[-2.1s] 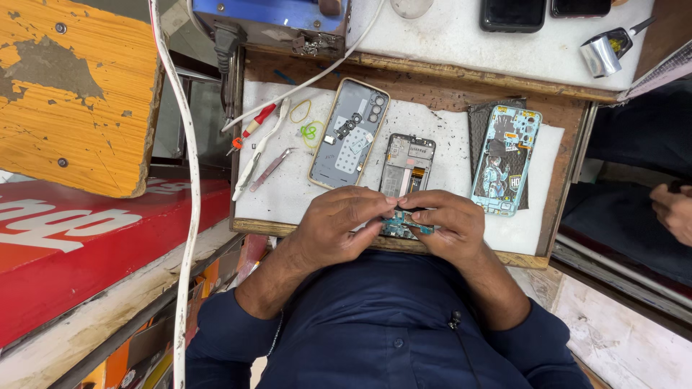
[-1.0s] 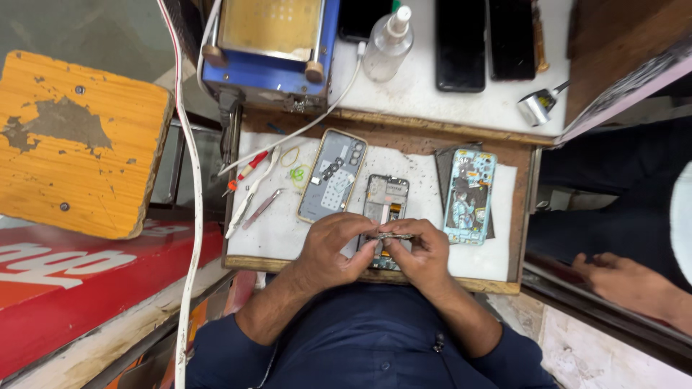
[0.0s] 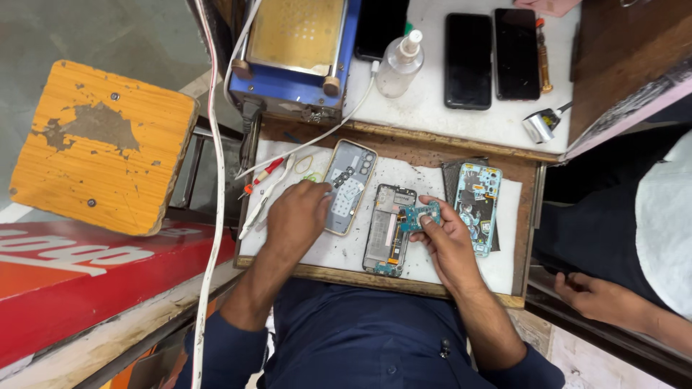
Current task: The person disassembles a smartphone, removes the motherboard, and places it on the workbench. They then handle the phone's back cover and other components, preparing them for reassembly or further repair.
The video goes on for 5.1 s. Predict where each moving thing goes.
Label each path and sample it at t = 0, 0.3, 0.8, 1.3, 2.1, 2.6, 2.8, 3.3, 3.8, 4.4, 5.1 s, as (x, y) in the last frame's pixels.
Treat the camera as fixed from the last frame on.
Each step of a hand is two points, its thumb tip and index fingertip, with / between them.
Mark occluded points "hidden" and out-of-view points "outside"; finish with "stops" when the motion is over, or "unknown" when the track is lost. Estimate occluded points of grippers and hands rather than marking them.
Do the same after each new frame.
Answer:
teal phone motherboard: (419, 217) (414, 216) (406, 219) (405, 213) (402, 213) (403, 217) stops
left hand: (329, 199)/(329, 187) (344, 223)/(350, 211) (335, 210)/(332, 206) (343, 213)/(342, 212) (379, 229)/(381, 217) (381, 232)/(375, 211) (380, 229)/(377, 216) (382, 228)/(378, 216) (382, 231)/(380, 218) stops
right hand: (424, 218)/(419, 199) (422, 219)/(416, 192) (413, 222)/(408, 197) (410, 218)/(412, 191) (399, 224)/(409, 194) (395, 229)/(414, 195) stops

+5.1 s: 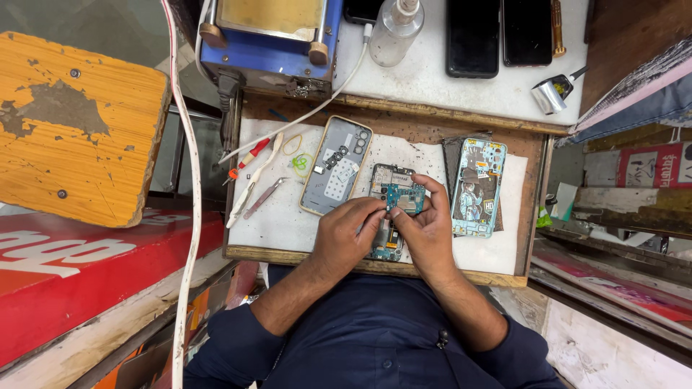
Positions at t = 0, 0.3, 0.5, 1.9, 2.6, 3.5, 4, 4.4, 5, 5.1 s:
teal phone motherboard: (403, 199) (406, 199) (405, 199) (412, 208) (416, 209) (417, 209) (419, 205) (415, 205) stops
left hand: (382, 213)/(380, 201) (384, 215)/(383, 201) (383, 214)/(378, 199) (387, 218)/(388, 212) (391, 219)/(390, 209) (393, 221)/(390, 211) (327, 177)/(318, 162) (328, 170)/(320, 169) (343, 200)/(347, 183) (342, 200)/(347, 184)
right hand: (396, 210)/(414, 177) (396, 210)/(416, 178) (396, 210)/(417, 178) (399, 220)/(414, 185) (403, 220)/(417, 190) (405, 220)/(418, 192) (413, 216)/(420, 186) (417, 213)/(416, 188) stops

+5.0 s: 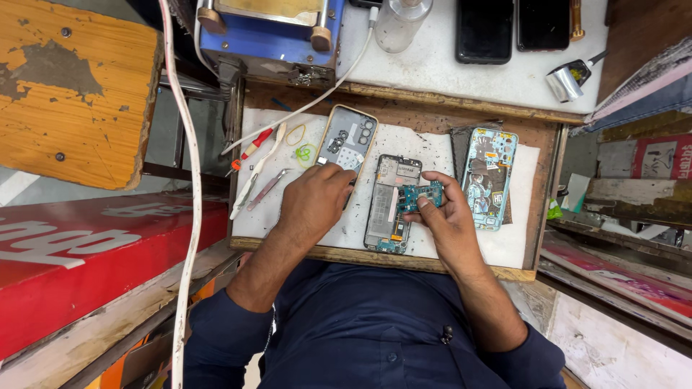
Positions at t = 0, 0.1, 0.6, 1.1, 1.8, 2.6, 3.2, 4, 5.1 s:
teal phone motherboard: (419, 196) (420, 197) (417, 196) (415, 196) (404, 190) (398, 187) stops
left hand: (349, 191)/(353, 175) (347, 191)/(353, 175) (338, 179)/(339, 170) (346, 179)/(347, 174) (329, 174)/(326, 170) (330, 172)/(328, 170) (333, 174)/(330, 169) (379, 188)/(379, 181) (380, 194)/(380, 183)
right hand: (421, 201)/(423, 176) (421, 201)/(423, 175) (419, 200)/(430, 170) (414, 196)/(416, 180) (399, 191)/(404, 160) (393, 187)/(401, 160) (396, 186)/(398, 162) (396, 190)/(397, 163) (386, 191)/(388, 165)

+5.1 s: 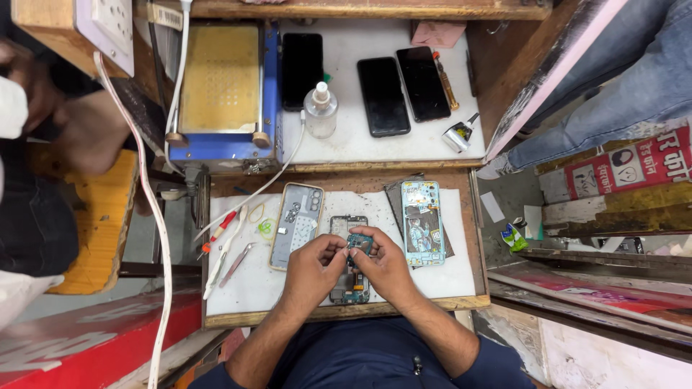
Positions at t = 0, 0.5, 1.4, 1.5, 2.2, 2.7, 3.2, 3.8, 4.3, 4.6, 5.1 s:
left hand: (344, 253)/(343, 243) (344, 252)/(344, 241) (332, 261)/(331, 249) (333, 258)/(333, 247) (346, 264)/(345, 253) (342, 266)/(342, 255) (334, 261)/(334, 250) (338, 260)/(338, 249) stops

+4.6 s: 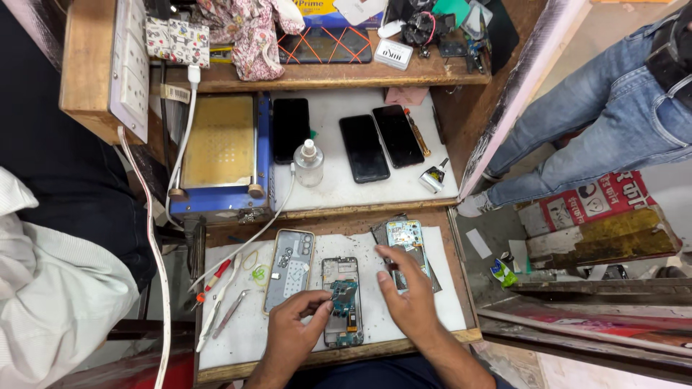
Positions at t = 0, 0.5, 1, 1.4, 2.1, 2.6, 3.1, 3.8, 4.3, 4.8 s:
teal phone motherboard: (343, 294) (346, 294) (346, 294) (348, 287) (358, 282) (357, 287) (352, 289) (367, 290) (365, 295) (363, 294)
left hand: (330, 306)/(329, 294) (332, 307)/(331, 296) (334, 304)/(334, 294) (335, 298)/(334, 286) (336, 293)/(338, 283) (342, 295)/(341, 287) (341, 296)/(336, 293) (345, 304)/(346, 292) (345, 307)/(346, 302) (354, 320)/(346, 293)
right hand: (379, 276)/(379, 249) (340, 305)/(339, 277) (368, 284)/(369, 262) (396, 272)/(398, 246) (361, 293)/(362, 264) (360, 298)/(359, 270) (354, 300)/(353, 274) (365, 296)/(371, 273) (361, 294)/(365, 273) (367, 289)/(373, 267)

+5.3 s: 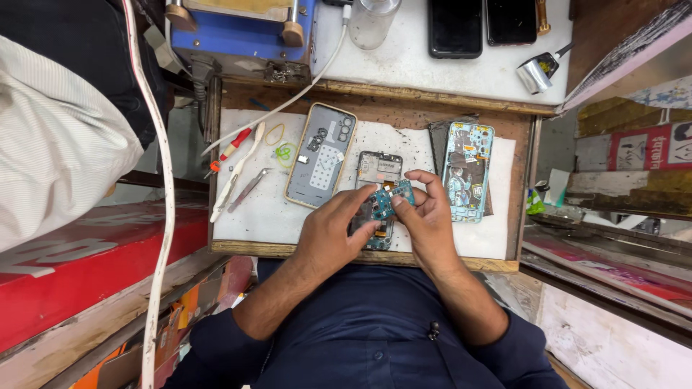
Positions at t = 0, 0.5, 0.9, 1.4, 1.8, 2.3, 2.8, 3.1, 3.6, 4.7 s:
teal phone motherboard: (391, 198) (392, 196) (401, 196) (376, 210) (357, 172) (377, 169) stops
left hand: (376, 227)/(372, 185) (305, 168)/(303, 157) (309, 173)/(305, 164) (364, 232)/(365, 191) (349, 197)/(342, 159) (362, 189)/(362, 152) (365, 190)/(367, 150) (364, 187)/(366, 153) (367, 182)/(368, 153) (377, 207)/(378, 186)
right hand: (398, 199)/(407, 176) (404, 200)/(410, 173) (411, 200)/(416, 185) (387, 215)/(391, 184) (399, 199)/(405, 171) (395, 203)/(395, 195) (392, 209)/(394, 201) (391, 208)/(392, 199) (389, 205)/(390, 198) (392, 196)/(393, 181)

